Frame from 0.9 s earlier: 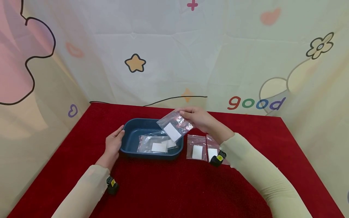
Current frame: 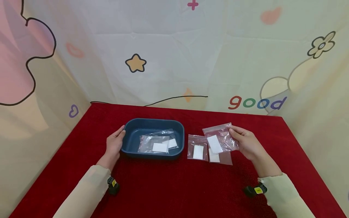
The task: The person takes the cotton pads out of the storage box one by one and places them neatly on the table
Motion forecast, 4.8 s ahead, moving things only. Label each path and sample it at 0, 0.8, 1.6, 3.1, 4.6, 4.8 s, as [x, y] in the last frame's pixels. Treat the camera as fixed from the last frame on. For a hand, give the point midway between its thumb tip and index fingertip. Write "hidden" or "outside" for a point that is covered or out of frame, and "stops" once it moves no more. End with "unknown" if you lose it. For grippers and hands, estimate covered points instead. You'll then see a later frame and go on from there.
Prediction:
large clear zip bag with cotton pad: [220, 139] [240, 141] [242, 151] stops
right hand: [225, 126] [244, 130] [246, 149] [252, 147] [215, 106] [204, 103]

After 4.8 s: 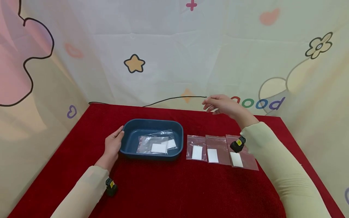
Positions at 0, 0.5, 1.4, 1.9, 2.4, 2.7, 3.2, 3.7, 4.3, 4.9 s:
small clear zip bag with cotton pad: [153, 145] [153, 145] [153, 145] [153, 145] [153, 146] [154, 147] [153, 146] [153, 144] [153, 141] [156, 131]
right hand: [203, 104] [181, 104] [158, 123] [159, 128] [162, 136] [164, 137] [164, 138] [164, 136] [162, 134] [162, 126]

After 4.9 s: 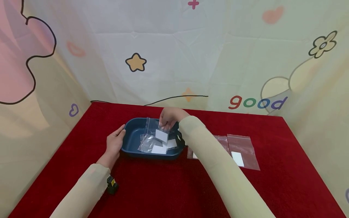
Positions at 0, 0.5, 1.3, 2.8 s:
small clear zip bag with cotton pad: [158, 130] [158, 125] [169, 121] [246, 133]
right hand: [163, 125] [163, 121] [177, 120] [249, 132]

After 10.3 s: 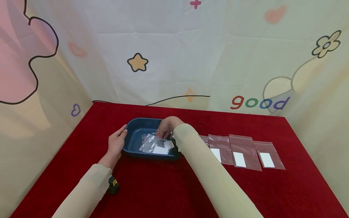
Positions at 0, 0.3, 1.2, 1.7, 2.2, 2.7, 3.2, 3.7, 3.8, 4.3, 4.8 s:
crinkled clear zip bag with cotton pad: [155, 145] [155, 144] [155, 132] [158, 121] [172, 117] [194, 134] [201, 159] [200, 175] stops
right hand: [160, 136] [162, 138] [160, 124] [163, 115] [180, 114] [198, 130] [205, 155] [203, 169] [204, 170] [205, 173] [212, 174]

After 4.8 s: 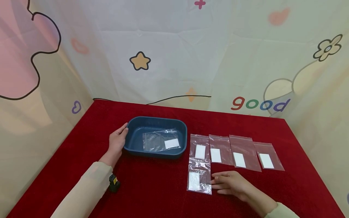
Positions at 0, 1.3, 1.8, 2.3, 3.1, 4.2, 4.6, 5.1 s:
right hand: [212, 173] [195, 124] [181, 112] [169, 110] [158, 127] [166, 134] [164, 132] [164, 125]

